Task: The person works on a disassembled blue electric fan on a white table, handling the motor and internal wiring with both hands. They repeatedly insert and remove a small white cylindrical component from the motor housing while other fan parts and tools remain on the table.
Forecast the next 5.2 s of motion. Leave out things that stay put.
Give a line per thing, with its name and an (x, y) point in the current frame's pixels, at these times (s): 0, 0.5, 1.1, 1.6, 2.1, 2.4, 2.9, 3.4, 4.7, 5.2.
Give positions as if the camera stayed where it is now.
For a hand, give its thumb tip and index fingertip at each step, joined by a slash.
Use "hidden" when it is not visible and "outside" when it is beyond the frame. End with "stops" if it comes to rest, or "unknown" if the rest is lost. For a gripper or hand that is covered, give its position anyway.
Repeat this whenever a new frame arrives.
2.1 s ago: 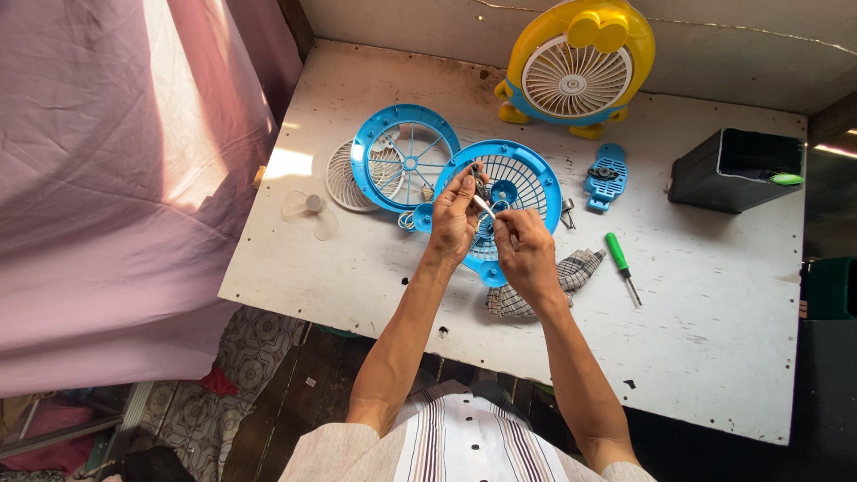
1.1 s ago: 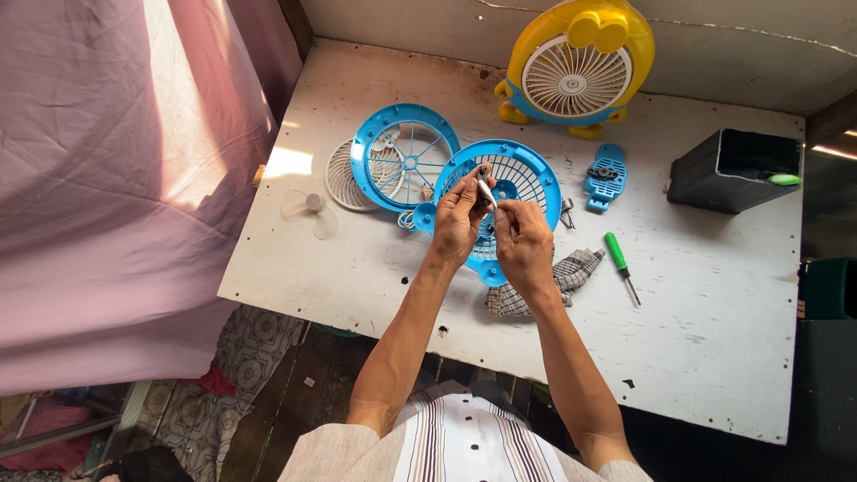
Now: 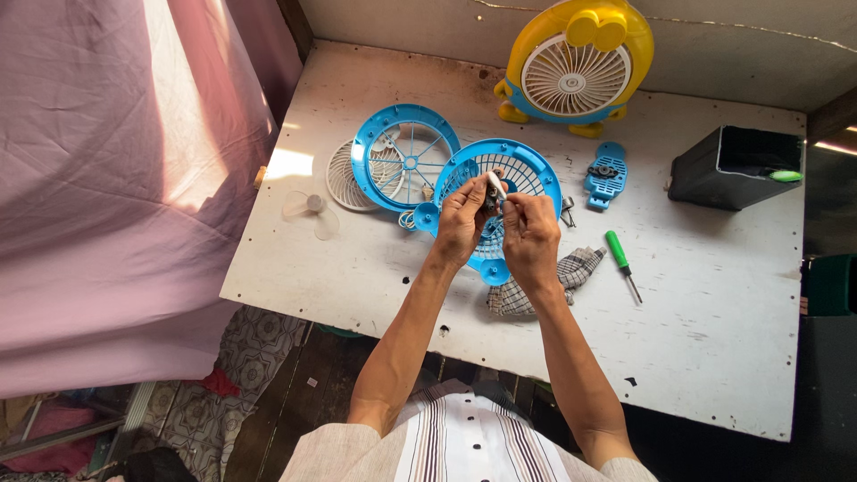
dark metal motor bracket: (490, 193) (492, 192) (494, 190) (493, 191) (489, 192) (491, 193) (487, 182) (486, 178) (481, 181) (477, 178)
left hand: (480, 182)/(500, 176) (485, 186)/(496, 172) (491, 190)/(497, 171) (485, 188)/(497, 174) (477, 183)/(493, 172) (480, 184)/(495, 172) (476, 178)/(492, 164) (475, 177)/(489, 160) (469, 175)/(483, 161) (465, 173)/(474, 161)

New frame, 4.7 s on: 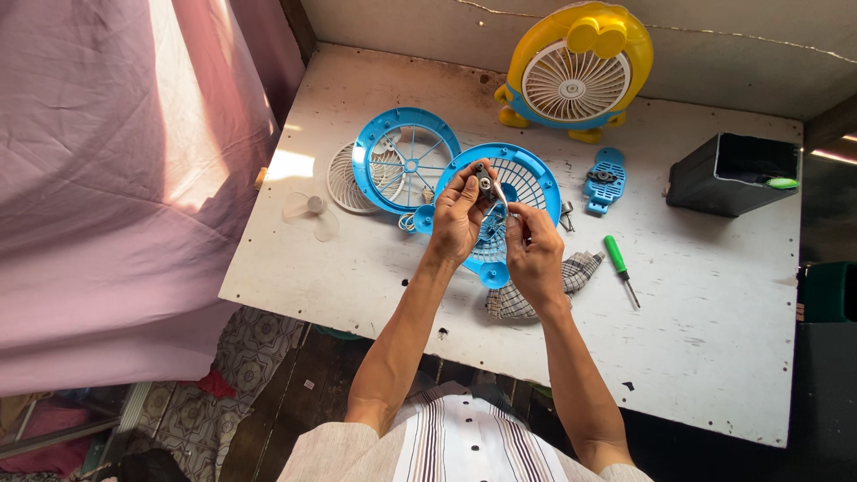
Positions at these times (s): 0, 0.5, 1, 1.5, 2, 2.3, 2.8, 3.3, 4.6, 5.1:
dark metal motor bracket: (483, 183) (480, 181) (483, 182) (484, 181) (499, 186) (502, 184) (503, 184) (503, 184) (499, 189) (501, 191)
left hand: (471, 178)/(486, 164) (468, 175)/(477, 164) (472, 179)/(478, 176) (473, 181)/(479, 169) (479, 184)/(482, 180) (481, 187)/(492, 176) (483, 188)/(492, 177) (485, 188)/(495, 180) (493, 197)/(493, 176) (492, 199)/(492, 178)

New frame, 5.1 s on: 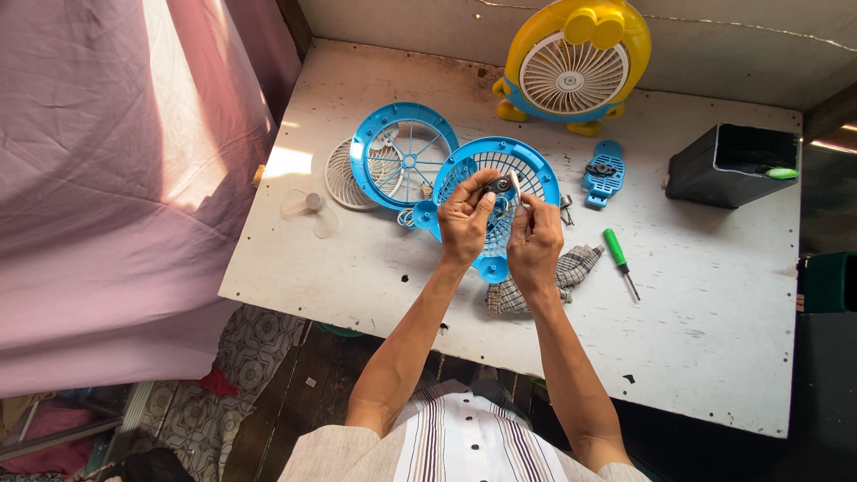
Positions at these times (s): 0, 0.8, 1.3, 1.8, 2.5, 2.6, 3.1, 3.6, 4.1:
white toothbrush: (518, 194) (530, 208) (541, 216) (543, 218) (529, 220) (542, 218) (539, 217) (527, 218) (523, 215)
dark metal motor bracket: (499, 185) (509, 199) (522, 204) (523, 202) (531, 204) (528, 206) (526, 206) (528, 200) (520, 198)
left hand: (491, 193)/(489, 172) (501, 199)/(502, 187) (509, 202)/(512, 196) (509, 199)/(514, 196) (515, 195)/(518, 208) (515, 195)/(517, 210) (516, 197)/(516, 211) (513, 197)/(517, 207) (506, 198)/(509, 205)
right hand: (518, 207)/(519, 196) (529, 220)/(531, 207) (539, 227)/(542, 215) (541, 228)/(544, 216) (531, 232)/(534, 219) (540, 231)/(543, 217) (540, 229)/(541, 217) (532, 230)/(531, 220) (525, 226)/(527, 214)

